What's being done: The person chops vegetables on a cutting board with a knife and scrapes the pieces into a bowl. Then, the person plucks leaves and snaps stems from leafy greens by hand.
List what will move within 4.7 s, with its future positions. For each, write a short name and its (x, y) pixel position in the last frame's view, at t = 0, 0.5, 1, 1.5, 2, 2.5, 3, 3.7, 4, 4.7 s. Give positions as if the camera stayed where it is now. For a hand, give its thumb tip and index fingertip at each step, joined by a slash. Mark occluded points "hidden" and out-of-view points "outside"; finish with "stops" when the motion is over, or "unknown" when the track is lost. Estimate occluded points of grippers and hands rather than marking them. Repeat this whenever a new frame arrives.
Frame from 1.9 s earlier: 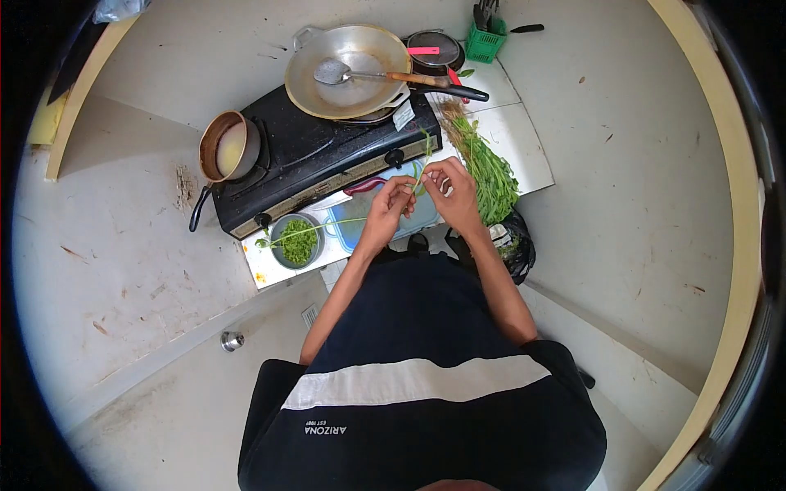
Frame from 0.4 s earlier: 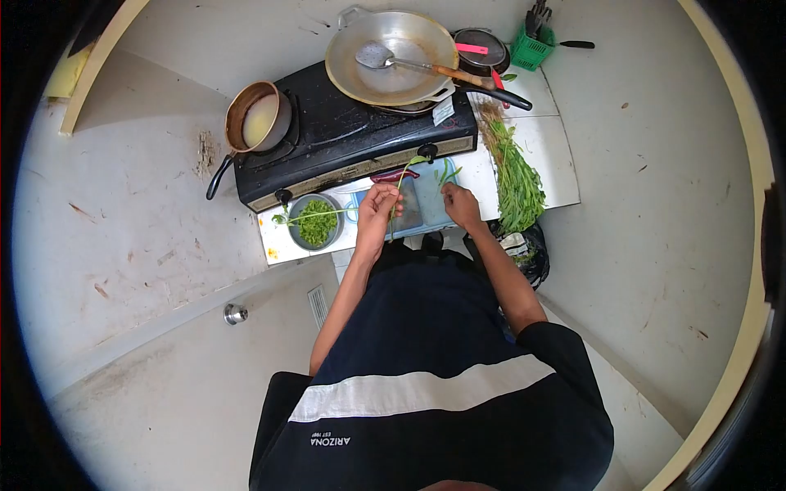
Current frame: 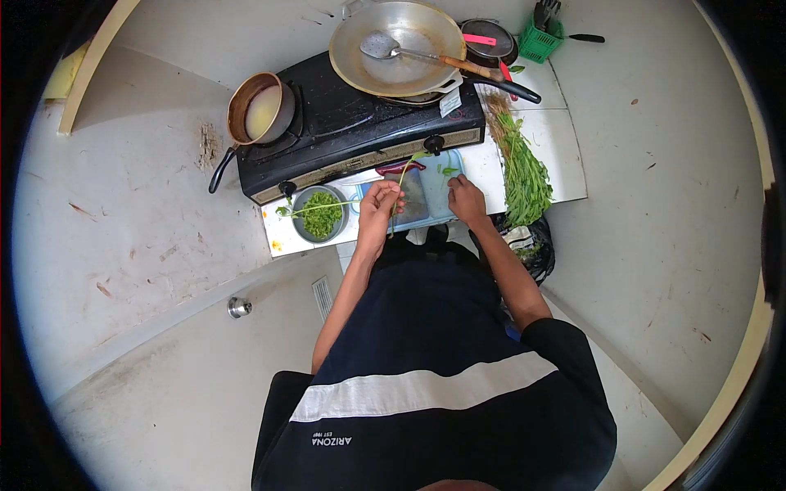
thin green vegetable stem: (399, 189) (398, 189) (396, 190) (402, 190) (414, 188) (450, 191) (457, 202) (426, 194) (388, 201) (400, 196)
left hand: (396, 187)/(399, 185) (396, 186)/(398, 185) (395, 187)/(397, 185) (401, 187)/(403, 186) (411, 187)/(415, 179) (445, 189)/(454, 183) (455, 196)/(458, 194) (423, 193)/(426, 190) (407, 190)/(410, 188) (401, 190)/(429, 191)
right hand: (453, 189)/(452, 184) (447, 189)/(445, 174) (448, 188)/(447, 165) (449, 194)/(447, 176) (453, 184)/(455, 172) (472, 186)/(474, 175) (469, 200)/(471, 194) (469, 194)/(469, 190) (463, 185)/(457, 180) (460, 177)/(459, 169)

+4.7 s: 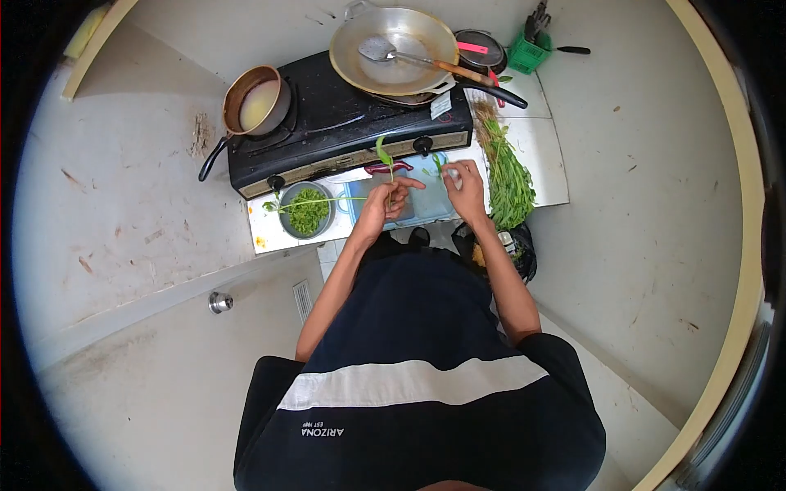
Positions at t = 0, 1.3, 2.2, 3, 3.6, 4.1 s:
thin green vegetable stem: (392, 187) (405, 175) (373, 174) (373, 182) (361, 181) (360, 183)
long leafy water spinach stalk: (318, 200) (318, 200) (318, 200) (318, 200) (318, 200) (302, 200)
left hand: (393, 180)/(419, 184) (421, 179)/(425, 179) (376, 145)/(380, 145) (315, 175)/(314, 173) (313, 178)/(313, 177) (290, 184)/(290, 171)
right hand: (448, 175)/(448, 168) (460, 172)/(461, 165) (438, 180)/(435, 171) (420, 194)/(418, 190) (399, 185)/(397, 181) (386, 192)/(386, 183)

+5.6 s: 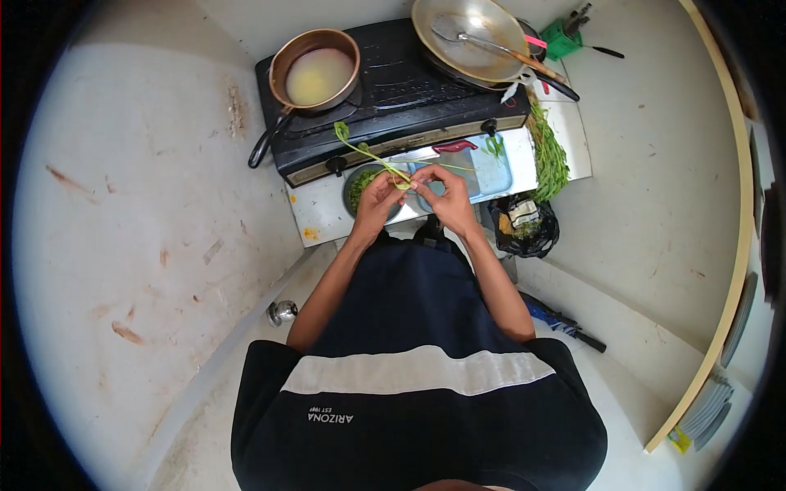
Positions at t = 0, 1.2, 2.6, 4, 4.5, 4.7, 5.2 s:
long leafy water spinach stalk: (392, 169) (569, 178) (534, 173) (582, 148) (543, 129) stops
left hand: (406, 183)/(408, 176) (519, 177)/(518, 177) (487, 161)/(490, 159) (527, 152)/(524, 152) (497, 134)/(498, 135) stops
right hand: (414, 181)/(416, 175) (526, 186)/(524, 183) (501, 171)/(504, 167) (537, 147)/(542, 148) (517, 167)/(515, 161) (510, 155)/(507, 149) (504, 172)/(501, 165)

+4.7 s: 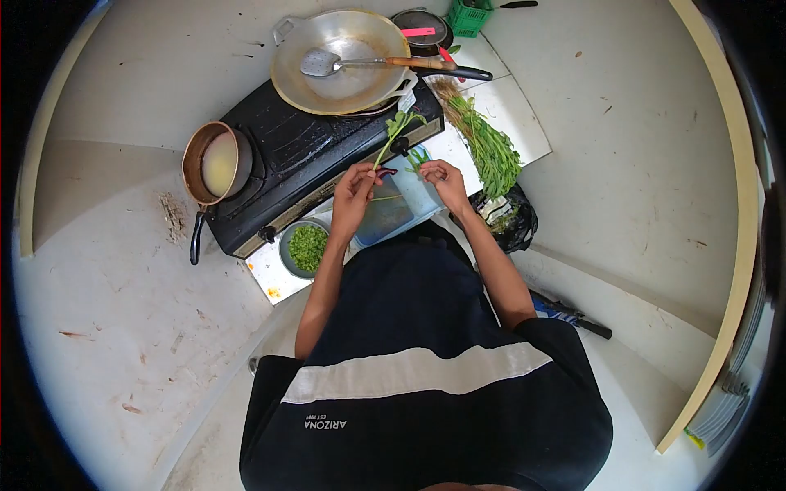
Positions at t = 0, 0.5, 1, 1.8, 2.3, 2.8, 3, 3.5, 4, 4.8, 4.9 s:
long leafy water spinach stalk: (375, 168) (377, 170) (395, 169) (409, 190) (411, 195) (373, 185) (373, 182) (372, 183) (370, 181) (402, 177) (406, 177)
left hand: (373, 171)/(378, 166) (376, 172)/(381, 162) (393, 172)/(398, 170) (405, 191)/(407, 189) (408, 193)/(410, 191) (369, 184)/(373, 182) (370, 182)/(374, 181) (370, 181)/(375, 177) (367, 179)/(372, 176) (398, 174)/(406, 172) (401, 174)/(409, 172)
right hand: (427, 171)/(421, 165) (432, 188)/(427, 181) (443, 166)/(442, 154) (424, 188)/(424, 182) (425, 189)/(431, 183) (449, 180)/(449, 175) (439, 191)/(435, 186) (421, 168)/(418, 162) (429, 180)/(428, 175) (437, 159)/(439, 145) (438, 161)/(442, 147)

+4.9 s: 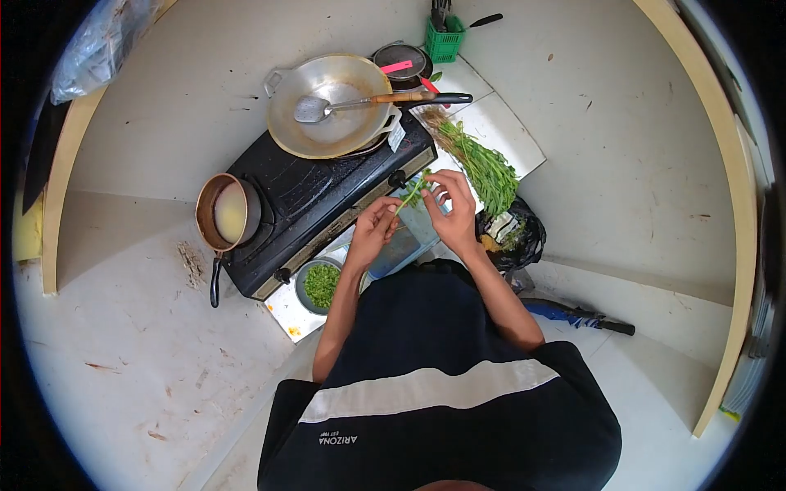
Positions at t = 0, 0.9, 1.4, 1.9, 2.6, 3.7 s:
long leafy water spinach stalk: (400, 207) (418, 207) (423, 209) (401, 209) (378, 203) (376, 201)
left hand: (396, 206)/(403, 203) (417, 204)/(420, 200) (421, 212)/(423, 205) (402, 208)/(405, 204) (375, 203)/(383, 196) (376, 200)/(389, 203)
right hand: (427, 189)/(429, 175) (430, 199)/(432, 191) (433, 203)/(436, 196) (448, 203)/(449, 198) (425, 190)/(423, 183) (409, 198)/(406, 181)

